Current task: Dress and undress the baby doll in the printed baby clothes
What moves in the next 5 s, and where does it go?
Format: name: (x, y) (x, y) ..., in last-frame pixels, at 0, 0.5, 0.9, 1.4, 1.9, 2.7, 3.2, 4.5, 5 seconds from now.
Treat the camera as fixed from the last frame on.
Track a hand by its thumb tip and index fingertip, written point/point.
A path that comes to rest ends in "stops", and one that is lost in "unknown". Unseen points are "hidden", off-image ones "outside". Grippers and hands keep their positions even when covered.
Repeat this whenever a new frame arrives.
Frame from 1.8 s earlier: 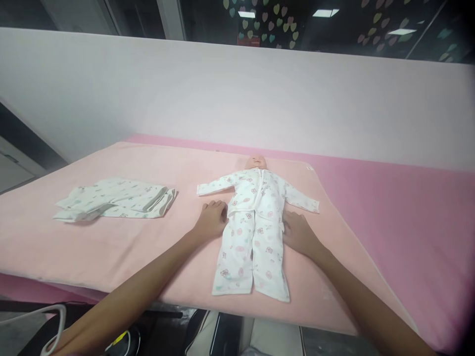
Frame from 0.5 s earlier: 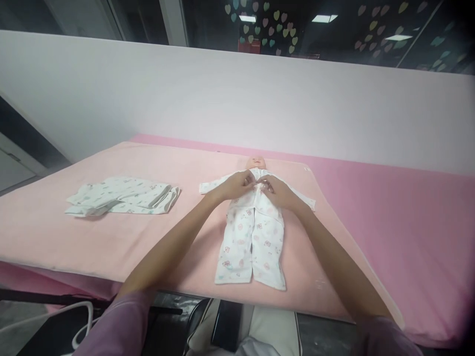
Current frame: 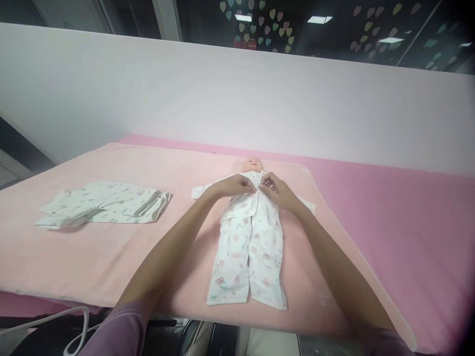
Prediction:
left hand: (254, 193)/(253, 195) (254, 192)/(254, 195) (254, 193)/(253, 195) (257, 195)/(255, 199) (255, 191)/(252, 196) (256, 182)/(246, 184) (258, 181)/(247, 185) (262, 182)/(253, 187) (254, 173)/(254, 171)
right hand: (259, 186)/(261, 187) (258, 194)/(261, 194) (256, 192)/(259, 193) (258, 195)/(260, 195) (255, 194)/(260, 194) (261, 182)/(263, 181) (258, 182)/(261, 181) (256, 182)/(262, 183) (262, 175)/(260, 174)

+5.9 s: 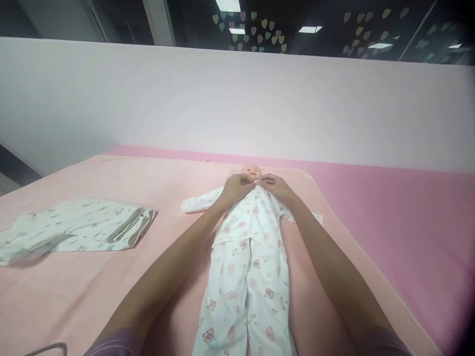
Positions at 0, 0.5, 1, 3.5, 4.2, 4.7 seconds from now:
printed baby shirt: (252, 210) (252, 210) (251, 210) (250, 226) stops
pink-printed baby pants: (248, 294) (248, 294) (248, 294) (250, 273) (253, 276) (251, 280)
left hand: (257, 184)/(255, 185) (252, 183)/(252, 182) (255, 184)/(242, 183) (245, 315)/(233, 290) outside/(203, 294) outside
right hand: (256, 183)/(258, 182) (255, 183)/(256, 180) (256, 183)/(258, 185) (262, 325)/(262, 282) (291, 334)/(295, 316) outside/(268, 351)

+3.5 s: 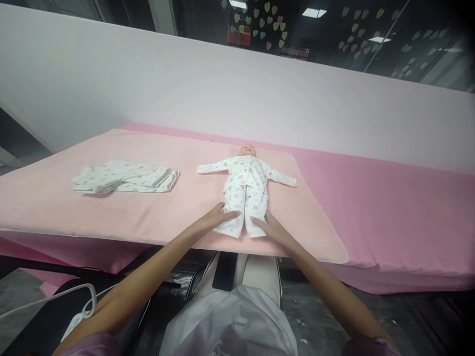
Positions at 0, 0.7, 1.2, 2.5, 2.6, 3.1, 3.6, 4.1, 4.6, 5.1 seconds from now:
left hand: (243, 211)/(235, 210) (231, 225)/(219, 209) (240, 254)/(241, 226) (202, 168)/(202, 170) (204, 169)/(204, 171) (204, 167)/(205, 169) (203, 167)/(204, 168) (202, 167)/(204, 169) (202, 167)/(204, 167) (246, 164)/(241, 169)
right hand: (251, 216)/(252, 206) (265, 223)/(268, 222) (255, 250)/(253, 226) (289, 182)/(286, 180) (288, 182)/(286, 180) (286, 181)/(286, 180) (285, 182)/(287, 183) (285, 181)/(287, 183) (285, 176)/(287, 170) (249, 165)/(251, 170)

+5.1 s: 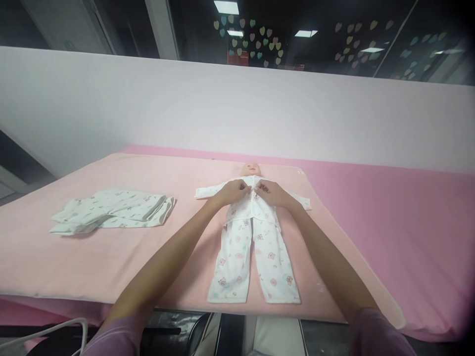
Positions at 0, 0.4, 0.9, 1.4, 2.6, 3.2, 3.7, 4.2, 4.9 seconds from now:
left hand: (252, 188)/(246, 193) (253, 196)/(251, 199) (254, 195)/(252, 199) (256, 185)/(247, 188) (253, 178)/(247, 182) (256, 175)/(252, 181) (246, 223)/(245, 218) (196, 210)/(193, 208) (250, 218)/(243, 204)
right hand: (255, 189)/(258, 194) (257, 193)/(259, 198) (257, 194)/(259, 200) (256, 183)/(259, 189) (255, 177)/(257, 180) (258, 174)/(256, 178) (261, 221)/(261, 216) (309, 218)/(309, 218) (258, 218)/(266, 208)

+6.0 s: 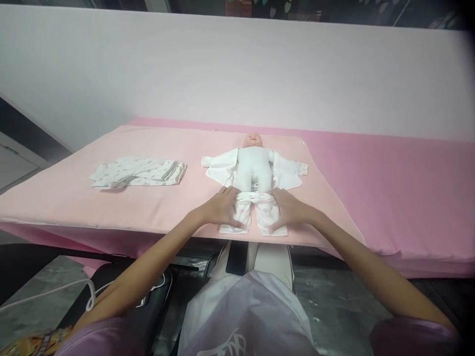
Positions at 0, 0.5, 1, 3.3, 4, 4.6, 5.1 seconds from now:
baby doll: (253, 165) (253, 165) (253, 165) (253, 165) (253, 173) (267, 167) (257, 167)
pink-printed baby pants: (254, 211) (258, 244) (279, 178) (126, 205) stops
left hand: (243, 227)/(240, 199) (246, 249)/(234, 240) (273, 111)/(254, 128) (151, 147)/(147, 144) (234, 161)/(232, 155) (228, 161)/(230, 159) (234, 148)/(232, 138)
right hand: (269, 230)/(269, 203) (275, 245)/(281, 248) (337, 117)/(325, 135) (233, 244)/(227, 244) (237, 159)/(238, 156) (256, 146)/(257, 140) (261, 149)/(257, 145)

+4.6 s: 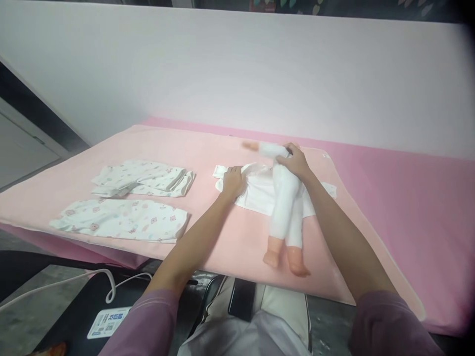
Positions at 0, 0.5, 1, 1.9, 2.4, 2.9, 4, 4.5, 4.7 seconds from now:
baby doll: (288, 185) (277, 184) (275, 184) (274, 186) (340, 190) (442, 221) (471, 232) stops
printed baby shirt: (266, 188) (274, 190) stops
left hand: (242, 172)/(244, 170) (252, 162)/(251, 149) (294, 179)/(293, 170) (247, 173)/(239, 168) (297, 167)/(289, 165) (379, 189)/(369, 186) (227, 186)/(219, 192) (256, 204)/(257, 194) (244, 204)/(248, 199)
right hand: (278, 159)/(279, 151) (282, 163)/(278, 157) (300, 184)/(300, 174) (301, 184)/(303, 173) (369, 177)/(373, 179) unknown

